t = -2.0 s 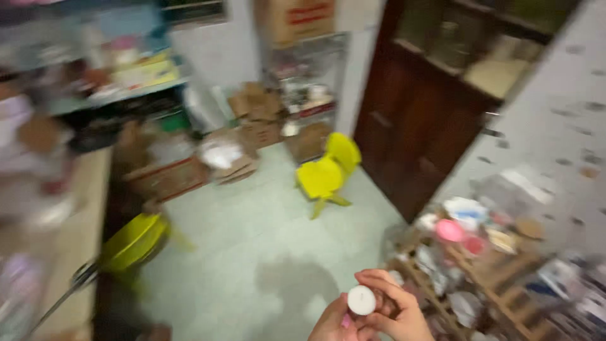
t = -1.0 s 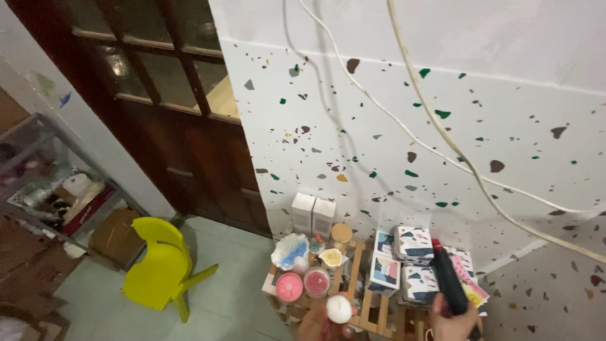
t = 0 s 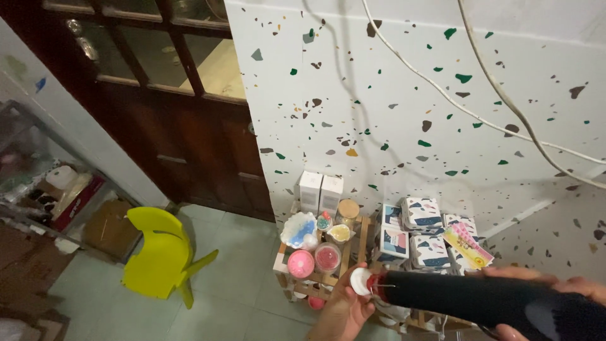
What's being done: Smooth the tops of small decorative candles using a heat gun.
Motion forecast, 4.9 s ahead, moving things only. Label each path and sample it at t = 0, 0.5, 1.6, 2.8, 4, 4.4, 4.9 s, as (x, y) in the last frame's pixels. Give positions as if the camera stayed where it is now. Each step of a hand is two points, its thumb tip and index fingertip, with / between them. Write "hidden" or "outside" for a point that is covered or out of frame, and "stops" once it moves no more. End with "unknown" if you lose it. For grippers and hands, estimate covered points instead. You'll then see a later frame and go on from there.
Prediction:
black heat gun: (492, 301) (495, 309) (486, 312) (494, 313) stops
left hand: (346, 285)/(363, 264) (349, 295)/(365, 271) (356, 297)/(369, 274) (345, 295)/(368, 275) stops
right hand: (500, 333)/(540, 285) (492, 333)/(533, 278) (480, 337)/(521, 281) (492, 335)/(515, 281) outside/(559, 291) (495, 340)/(558, 287) (495, 336)/(550, 282)

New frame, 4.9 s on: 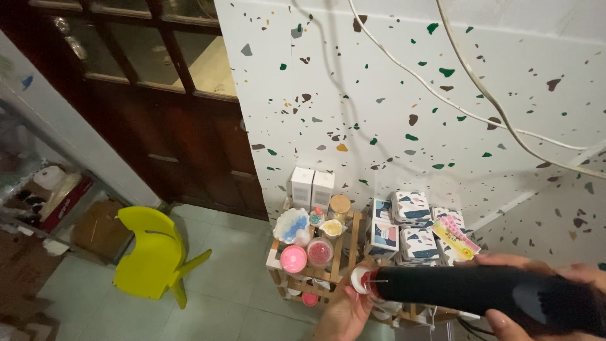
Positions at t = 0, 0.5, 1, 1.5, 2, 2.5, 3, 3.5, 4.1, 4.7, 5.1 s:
white tealight candle: (360, 279) (360, 280) (363, 279) (372, 285) (370, 270) (364, 260) (354, 259) (355, 264) (361, 275) (371, 285) (373, 285)
black heat gun: (490, 293) (491, 292) (498, 293) (514, 251) (430, 242) stops
pink wax flower: hidden hidden hidden hidden (361, 294) (358, 289) (350, 296) (350, 303) (376, 298) (375, 292) (376, 292)
left hand: (346, 287)/(366, 266) (349, 285)/(367, 264) (350, 288)/(368, 262) (359, 290)/(374, 264) (354, 274)/(376, 257) (351, 263)/(373, 249) (336, 261)/(362, 244) (339, 268)/(365, 250) (351, 285)/(360, 256) (367, 299)/(368, 265) (369, 301)/(368, 267)
right hand: (490, 319)/(541, 264) (497, 315)/(557, 273) (504, 315)/(565, 273) (521, 254)/(555, 259) (451, 263)/(437, 265) (398, 293)/(400, 282) (354, 315)/(359, 293) (348, 314)/(349, 300) (372, 313)/(375, 295) (373, 310)/(377, 292) (380, 303)/(379, 294)

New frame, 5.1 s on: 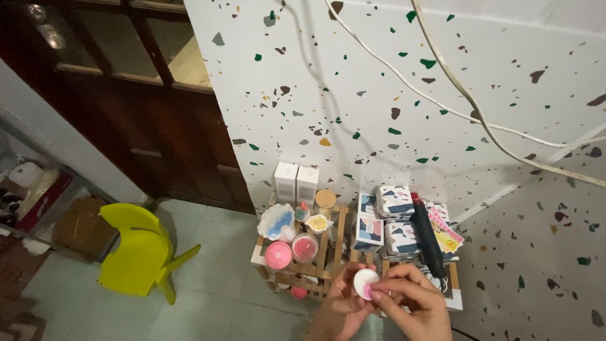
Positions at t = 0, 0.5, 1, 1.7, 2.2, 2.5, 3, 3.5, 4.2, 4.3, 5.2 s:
white tealight candle: (366, 283) (371, 282) (376, 282) outside hidden hidden hidden hidden hidden hidden hidden
pink wax flower: (369, 290) (373, 288) (380, 286) (287, 329) outside outside outside hidden hidden hidden hidden
left hand: (362, 300)/(362, 264) (368, 301)/(363, 266) (372, 306)/(359, 271) (318, 303)/(292, 304) outside outside outside outside outside outside outside
right hand: (374, 300)/(372, 292) (377, 300)/(376, 292) (382, 301)/(384, 268) (317, 290)/(309, 277) outside outside outside outside outside outside outside

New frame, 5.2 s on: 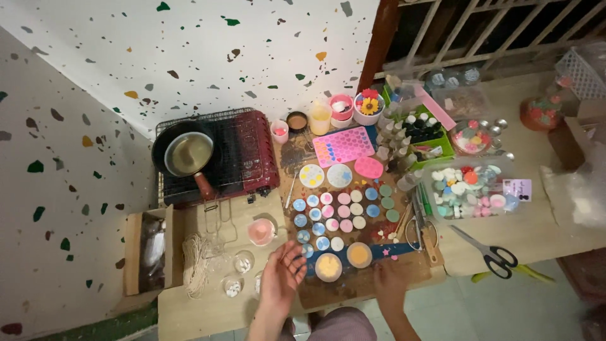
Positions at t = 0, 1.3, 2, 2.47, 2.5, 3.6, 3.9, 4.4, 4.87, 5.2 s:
white tealight candle: (337, 243) (321, 265) (312, 276) (334, 285) (335, 285) (344, 279) (342, 278) (339, 278) (344, 280) (343, 283)
left hand: (280, 248)/(293, 243) (310, 264)/(319, 257) (298, 259)/(326, 270) (322, 273)/(341, 273) (322, 273)/(342, 272) (329, 257)/(348, 264) (328, 258)/(349, 267) (324, 257)/(345, 269) (332, 264)/(351, 271) (330, 264)/(351, 274)
right hand: (375, 271)/(377, 263) (338, 291)/(345, 267) (376, 271)/(383, 262) (383, 274)/(387, 269) (384, 273)/(388, 269) (352, 292)/(348, 280) (347, 293)/(344, 282) (389, 266)/(386, 251) (352, 290)/(350, 273) (350, 292)/(347, 280)

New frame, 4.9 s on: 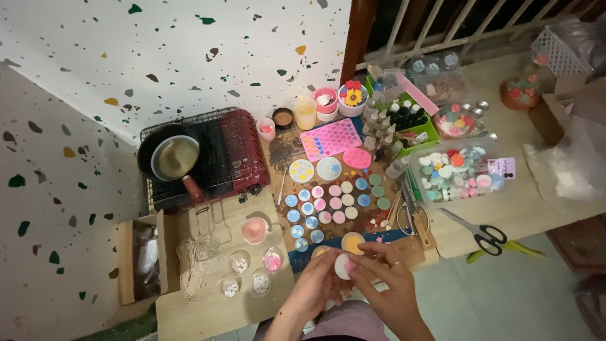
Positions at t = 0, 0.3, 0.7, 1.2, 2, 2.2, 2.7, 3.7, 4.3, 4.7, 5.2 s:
white tealight candle: (325, 217) (325, 217) (325, 217) (325, 217) (325, 217) (325, 217) (325, 217) (323, 196) (321, 198) (325, 205) (371, 289)
pink wax flower: (327, 218) (327, 218) (327, 218) (327, 218) (327, 218) (327, 218) (327, 218) hidden hidden (326, 207) (365, 277)
white tealight candle: (345, 266) (344, 269) (350, 271) (377, 262) (377, 263) (377, 263) (377, 263) (377, 263) (377, 263) (377, 263) hidden
pink wax flower: (350, 265) (352, 268) (354, 271) (377, 260) (379, 262) (379, 262) (379, 262) (379, 262) (379, 262) (379, 262) hidden
pink wax flower: hidden hidden hidden (371, 257) (371, 257) (371, 257) (371, 257) (369, 252) (394, 248) (416, 244) (376, 282)
left hand: (332, 251)/(351, 257) (331, 251)/(351, 260) (334, 253)/(354, 261) (303, 246)/(324, 252) (296, 257)/(311, 262) (292, 258)/(308, 262) (295, 260)/(309, 262) (318, 213)/(319, 204) (319, 216)/(322, 206) (326, 227)/(324, 208) (363, 293)/(350, 215)
right hand: (352, 275)/(350, 259) (350, 277)/(347, 265) (348, 293)/(356, 252) (371, 268)/(383, 256) (388, 252)/(390, 250) (388, 250)/(390, 250) (370, 262)/(376, 255) (364, 260)/(369, 253) (383, 248)/(388, 244) (421, 252)/(419, 246) (374, 272)/(363, 266)

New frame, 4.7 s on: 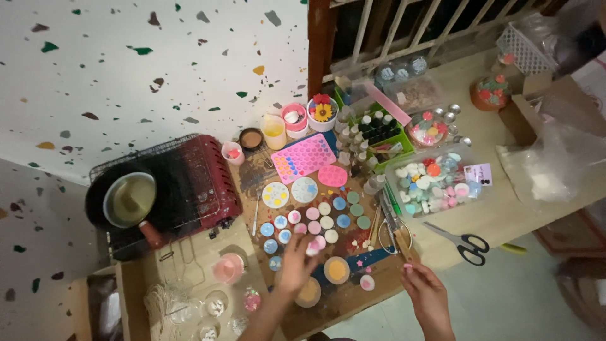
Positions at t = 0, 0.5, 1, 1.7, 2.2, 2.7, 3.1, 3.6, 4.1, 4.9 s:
white tealight candle: (313, 247) (366, 338) outside outside (369, 336) (372, 334) (369, 329) (367, 332) (368, 331) (369, 326)
pink wax flower: (315, 245) (359, 321) outside outside (360, 324) (365, 323) (363, 320) (365, 328) (363, 328) (361, 317)
pink wax flower: (408, 267) outside outside outside (374, 326) (379, 326) (375, 323) (375, 327) (375, 327) (375, 320)
left hand: (318, 256)/(313, 236) (360, 338)/(340, 254) outside/(343, 268) outside/(331, 274) (383, 328)/(323, 284) outside/(358, 304) (370, 333)/(356, 311) (370, 333)/(358, 316) (368, 332)/(357, 312) (361, 318)/(357, 291)
right hand: (414, 272)/(411, 265) (369, 316)/(358, 311) (369, 337)/(353, 332) (386, 311)/(367, 308) (384, 329)/(373, 281) (382, 316)/(374, 284) (376, 315)/(374, 284) (377, 310)/(375, 287) stops

